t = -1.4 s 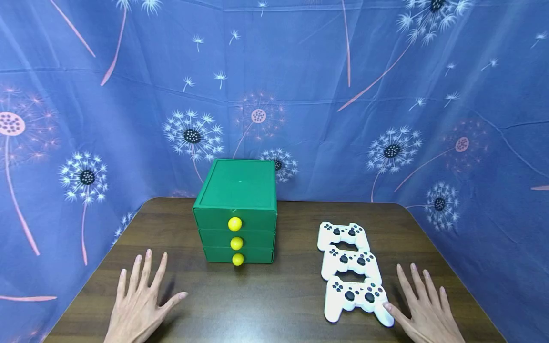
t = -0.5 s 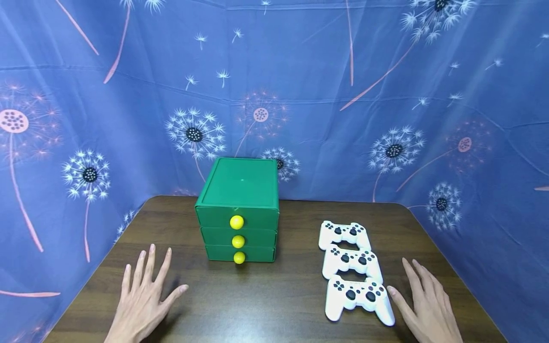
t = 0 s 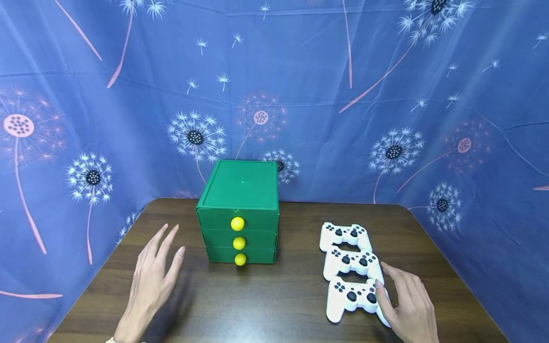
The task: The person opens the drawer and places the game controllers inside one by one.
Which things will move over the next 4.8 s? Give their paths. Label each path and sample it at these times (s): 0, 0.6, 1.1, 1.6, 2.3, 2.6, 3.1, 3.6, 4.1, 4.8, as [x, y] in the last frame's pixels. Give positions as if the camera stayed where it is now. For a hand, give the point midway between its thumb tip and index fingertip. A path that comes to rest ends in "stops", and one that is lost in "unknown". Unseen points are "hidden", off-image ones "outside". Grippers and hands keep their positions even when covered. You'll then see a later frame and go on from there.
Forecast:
left hand: [183, 239] [199, 215] [199, 206] stops
right hand: [388, 277] [333, 278] [305, 276] [280, 259] [247, 233] [242, 230] [236, 227] [236, 227] [235, 231] [234, 237]

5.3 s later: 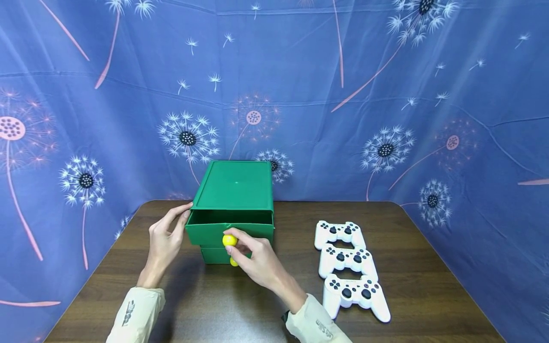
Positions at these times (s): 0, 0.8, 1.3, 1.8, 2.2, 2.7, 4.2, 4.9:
green drawer with yellow knob: [230, 234] [229, 243] [228, 249] [228, 253] [227, 258] [226, 263] [225, 268] [226, 269]
right hand: [228, 245] [226, 254] [226, 261] [225, 266] [225, 271] [225, 278] [235, 285] [335, 253]

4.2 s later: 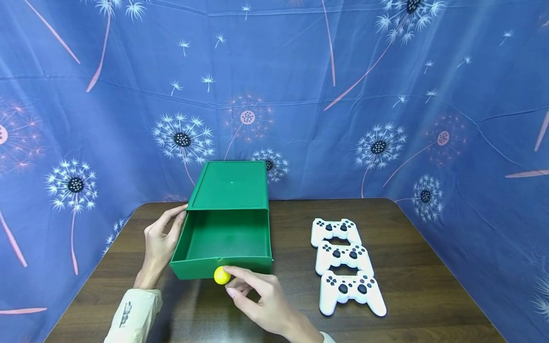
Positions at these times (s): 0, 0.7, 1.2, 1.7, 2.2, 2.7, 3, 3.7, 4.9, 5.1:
right hand: [231, 283] [330, 249] [363, 232] [366, 229] [365, 230] [363, 231] stops

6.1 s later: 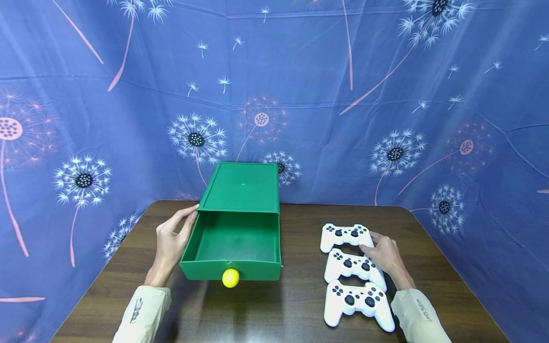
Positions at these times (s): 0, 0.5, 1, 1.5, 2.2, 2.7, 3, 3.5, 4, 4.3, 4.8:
white game controller: [347, 235] [348, 234] [350, 232] [352, 230] [342, 227] [328, 227] [314, 226] [292, 228] [280, 228] [273, 229] [266, 231]
right hand: [373, 242] [377, 241] [380, 240] [383, 240] [371, 240] [358, 240] [346, 238] [325, 236] [313, 235] [307, 236] [300, 235]

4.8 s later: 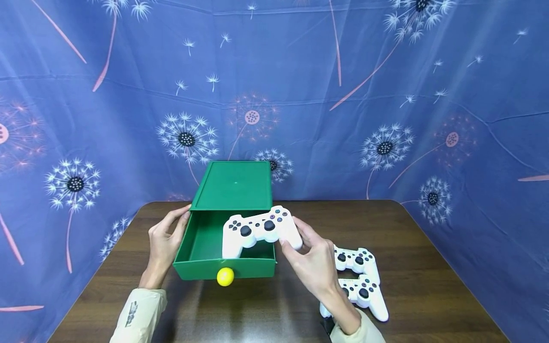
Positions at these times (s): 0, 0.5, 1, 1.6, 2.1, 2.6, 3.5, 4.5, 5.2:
white game controller: [259, 228] [254, 231] [253, 231] [241, 232] [236, 234] stops
right hand: [292, 231] [285, 230] [280, 229] [269, 229] [262, 232] [263, 233] [263, 250] [225, 287] [223, 284]

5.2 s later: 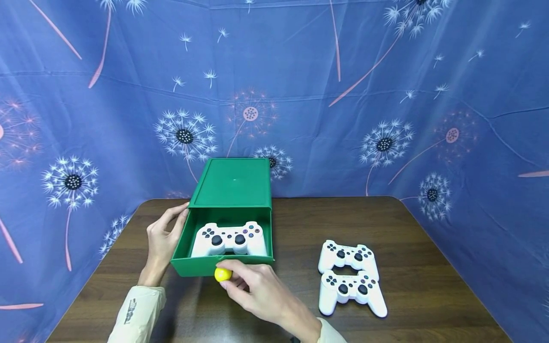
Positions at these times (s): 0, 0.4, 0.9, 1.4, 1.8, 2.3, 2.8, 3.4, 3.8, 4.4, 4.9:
green drawer with yellow knob: [223, 265] [224, 264] [224, 263] [224, 259] [224, 256] [226, 248] [227, 239] [228, 230] [229, 227] [230, 224] [230, 222]
right hand: [222, 281] [222, 280] [222, 278] [223, 275] [223, 270] [225, 260] [225, 250] [227, 240] [228, 238] [229, 233] [229, 231]

